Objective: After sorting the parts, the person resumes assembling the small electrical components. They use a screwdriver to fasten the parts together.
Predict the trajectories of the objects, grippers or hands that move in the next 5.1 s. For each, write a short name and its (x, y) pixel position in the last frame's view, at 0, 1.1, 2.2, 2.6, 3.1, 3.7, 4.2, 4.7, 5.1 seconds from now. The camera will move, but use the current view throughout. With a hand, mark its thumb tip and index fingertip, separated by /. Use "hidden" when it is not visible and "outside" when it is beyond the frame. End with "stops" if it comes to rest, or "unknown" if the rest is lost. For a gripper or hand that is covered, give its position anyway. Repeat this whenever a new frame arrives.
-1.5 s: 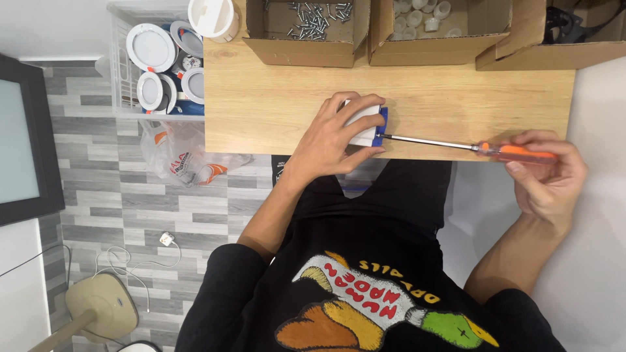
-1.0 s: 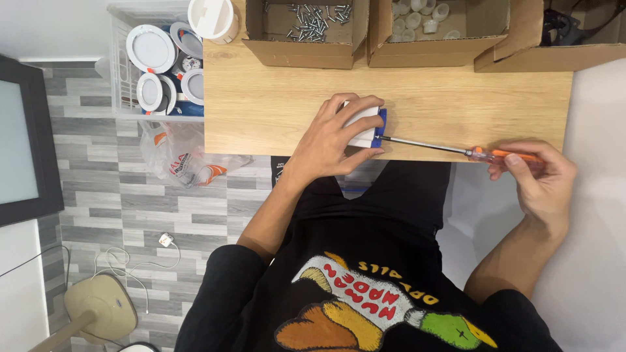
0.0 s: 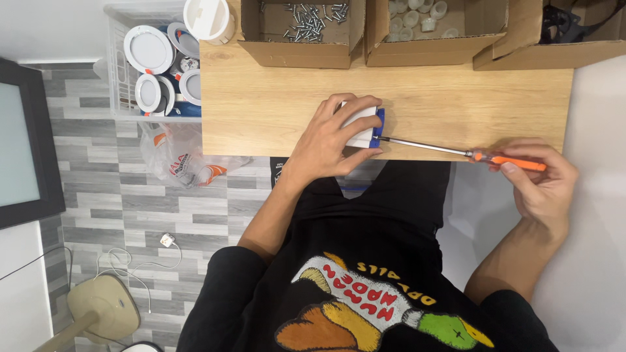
orange-handled screwdriver: (468, 154) (479, 160) (486, 160) (493, 148) (489, 146) (480, 152) (475, 152) stops
left hand: (382, 148)/(379, 126) (383, 155)/(379, 131) (354, 70)/(350, 52) (381, 155)/(376, 110) (389, 147)/(387, 118) (385, 143)/(387, 128) (379, 145)/(386, 133) stops
right hand: (503, 163)/(508, 155) (510, 177)/(537, 189) (520, 174)/(542, 168) (547, 162)/(552, 152) (547, 158)/(552, 151) (536, 162)/(541, 153) (519, 161)/(532, 151) (518, 160)/(511, 148) (507, 163)/(521, 160)

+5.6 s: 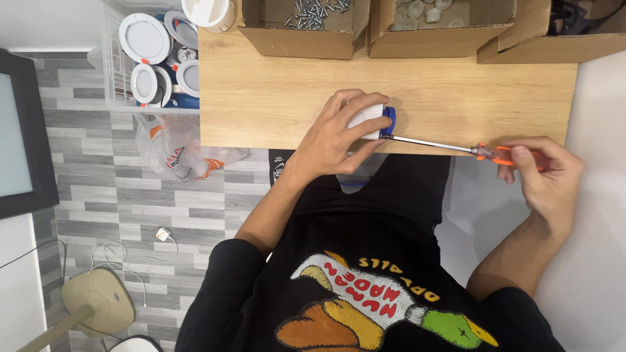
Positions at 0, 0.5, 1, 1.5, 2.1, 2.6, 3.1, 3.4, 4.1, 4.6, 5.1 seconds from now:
right hand: (517, 144)/(508, 149) (502, 159)/(529, 151) (517, 144)/(504, 142) (501, 168)/(531, 154) (504, 162)/(515, 152) (514, 151)/(506, 152) (500, 166)/(520, 146) (507, 156)/(512, 150) (521, 149)/(509, 150) (507, 163)/(538, 140) (518, 159)/(535, 151)

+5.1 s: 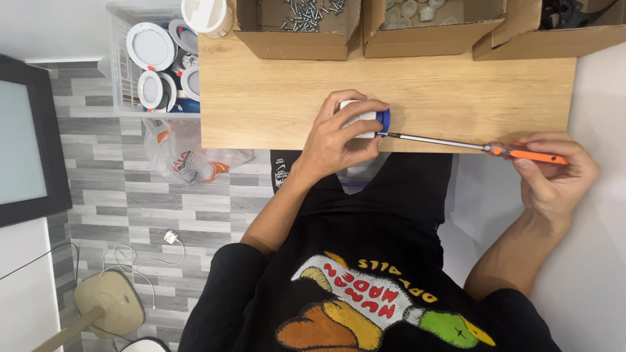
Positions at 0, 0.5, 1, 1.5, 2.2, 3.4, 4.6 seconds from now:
orange-handled screwdriver: (483, 148) (476, 144) (480, 110) (455, 104) (485, 105) (478, 141) (475, 140)
small silver screw: (381, 134) (382, 133) (353, 64) hidden hidden hidden hidden
left hand: (380, 130)/(379, 128) (389, 134)/(385, 127) (360, 74)/(356, 58) outside (378, 144)/(376, 102) (383, 131)/(384, 107) (378, 130)/(385, 110)
right hand: (517, 156)/(534, 147) (511, 153)/(527, 145) (510, 121)/(527, 115) (475, 121)/(491, 112) (530, 116)/(546, 111) (528, 148)/(535, 145) (509, 150)/(522, 140)

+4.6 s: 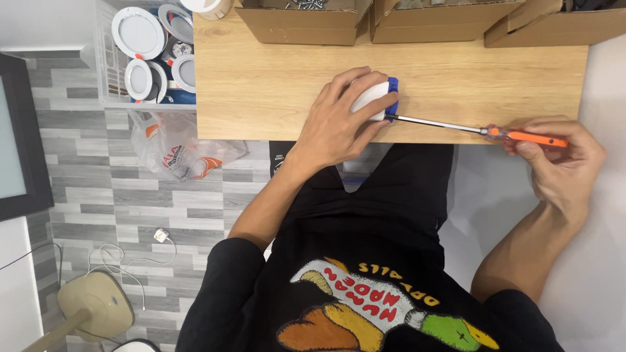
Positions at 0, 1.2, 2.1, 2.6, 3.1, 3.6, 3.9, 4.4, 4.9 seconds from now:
right hand: (518, 141)/(531, 131) (510, 147)/(528, 147) (508, 143)/(538, 138) (521, 138)/(529, 132) (527, 134)/(525, 121) (513, 148)/(533, 141) (533, 131)/(512, 130) (515, 147)/(534, 140) (529, 131)/(514, 129)

